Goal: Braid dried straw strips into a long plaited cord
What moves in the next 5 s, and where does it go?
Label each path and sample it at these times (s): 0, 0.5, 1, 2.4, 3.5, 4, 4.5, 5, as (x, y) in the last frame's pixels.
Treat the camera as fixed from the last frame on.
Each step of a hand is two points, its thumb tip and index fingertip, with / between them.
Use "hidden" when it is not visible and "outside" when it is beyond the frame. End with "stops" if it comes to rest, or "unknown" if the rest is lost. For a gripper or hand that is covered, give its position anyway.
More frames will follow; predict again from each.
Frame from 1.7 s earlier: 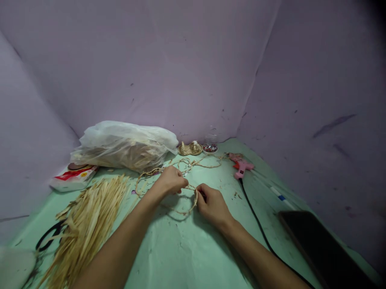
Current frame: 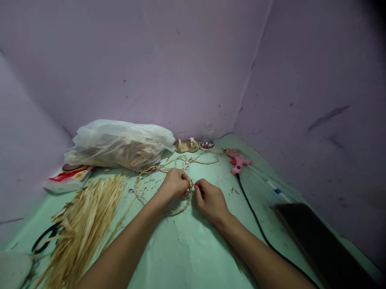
braided straw cord: (180, 210) (181, 208) (182, 204) (178, 209) (170, 205) (182, 213) stops
left hand: (188, 186)/(190, 186) (188, 188)/(192, 183) (190, 184)/(194, 185) (194, 178)/(195, 180) (191, 180)/(194, 182) (201, 182)/(197, 179) (199, 181)/(196, 182) (196, 180)/(195, 182)
right hand: (196, 188)/(194, 190) (198, 186)/(195, 188) (201, 182)/(200, 186) (199, 176)/(197, 181) (198, 180)/(199, 179) (198, 179)/(199, 181) (196, 184)/(196, 185) (199, 180)/(201, 186)

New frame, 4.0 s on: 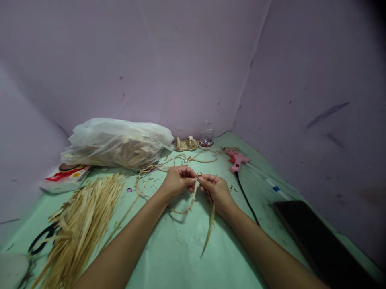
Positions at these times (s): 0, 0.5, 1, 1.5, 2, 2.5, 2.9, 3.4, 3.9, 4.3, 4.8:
braided straw cord: (181, 212) (183, 212) (181, 212) (182, 212) (179, 202) (181, 168) (182, 167) stops
left hand: (199, 181)/(195, 178) (198, 180)/(195, 181) (195, 179)/(193, 180) (196, 184)/(193, 186) (184, 174)/(185, 176) (179, 162)/(179, 164) (181, 167)/(179, 172) (181, 180)/(180, 184) (179, 182)/(177, 187) (177, 180)/(175, 185) (180, 175)/(184, 174)
right hand: (197, 178)/(197, 180) (194, 182)/(195, 183) (197, 179)/(200, 184) (195, 181)/(197, 185) (190, 175)/(190, 181) (186, 166)/(185, 169) (186, 169)/(186, 175) (186, 170)/(185, 175) (186, 169)/(187, 175) (184, 174)/(187, 179) (182, 175)/(184, 177)

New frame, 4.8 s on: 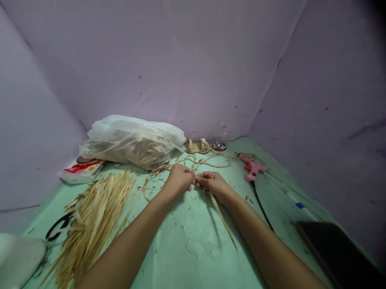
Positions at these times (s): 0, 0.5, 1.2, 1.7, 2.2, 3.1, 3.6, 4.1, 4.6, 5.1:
left hand: (192, 178)/(196, 178) (197, 179)/(196, 181) (193, 179)/(194, 181) (193, 184)/(194, 183) (190, 182)/(190, 184) (200, 189)/(199, 192) (198, 179)/(200, 178) unknown

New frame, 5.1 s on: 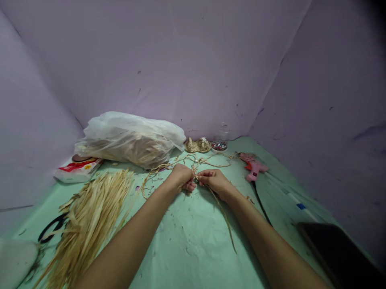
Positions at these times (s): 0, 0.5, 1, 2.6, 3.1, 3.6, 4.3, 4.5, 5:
dried straw strip: (122, 219) (122, 219) (122, 219) (122, 219) (122, 219) (122, 219) (168, 225) (171, 222) (181, 229)
right hand: (197, 178)/(196, 179) (199, 179)/(199, 181) (198, 189)/(197, 194) (195, 179)/(198, 183) (196, 180)/(198, 184) (197, 181)/(199, 185) (197, 179)/(196, 181) stops

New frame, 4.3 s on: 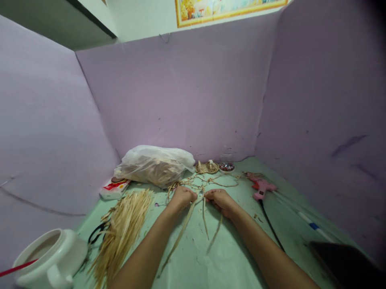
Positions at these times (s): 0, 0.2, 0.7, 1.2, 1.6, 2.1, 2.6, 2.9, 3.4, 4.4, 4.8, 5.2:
dried straw strip: (182, 232) (184, 232) (192, 238) (203, 232) (203, 237) (209, 241) (226, 244) (217, 242) (222, 243) (234, 246) (230, 246) (225, 247)
left hand: (195, 197)/(194, 199) (199, 200)/(198, 200) (204, 199)/(202, 200) (203, 196)/(203, 198) (205, 197)/(208, 198) (204, 196)/(204, 198) (205, 195)/(200, 195) (205, 196)/(200, 196) (203, 200)/(201, 198) (200, 200)/(201, 202) (204, 202)/(204, 205) (205, 198)/(207, 200)
right hand: (205, 196)/(205, 198) (205, 195)/(205, 196) (205, 195)/(204, 197) (206, 195)/(206, 195) (206, 195)/(204, 195) (204, 194)/(205, 198) (207, 197)/(207, 198) (207, 200)/(207, 202) (210, 213)/(210, 217) (205, 198)/(206, 199) stops

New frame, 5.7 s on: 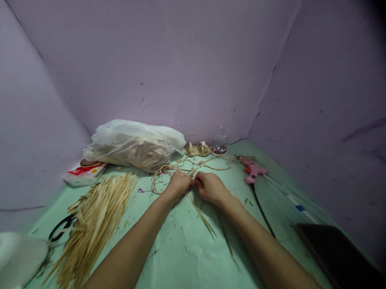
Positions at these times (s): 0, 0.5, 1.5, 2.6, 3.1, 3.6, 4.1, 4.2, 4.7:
dried straw strip: (223, 230) (217, 223) (209, 240) (191, 242) (205, 238) (203, 242) (202, 239) (201, 239) (166, 228)
left hand: (193, 184)/(190, 185) (194, 185)/(190, 184) (189, 188)/(190, 189) (195, 186)/(196, 187) (194, 188)/(191, 187) (193, 188)/(190, 187) (193, 187)/(192, 188) (193, 188)/(191, 188) (189, 189)/(189, 192)
right hand: (199, 183)/(196, 184) (197, 188)/(197, 190) (195, 187)/(197, 187) (196, 187)/(196, 189) (201, 189)/(200, 188) (199, 197)/(197, 198) (195, 184)/(194, 183) (193, 187)/(192, 187) (194, 188)/(194, 189)

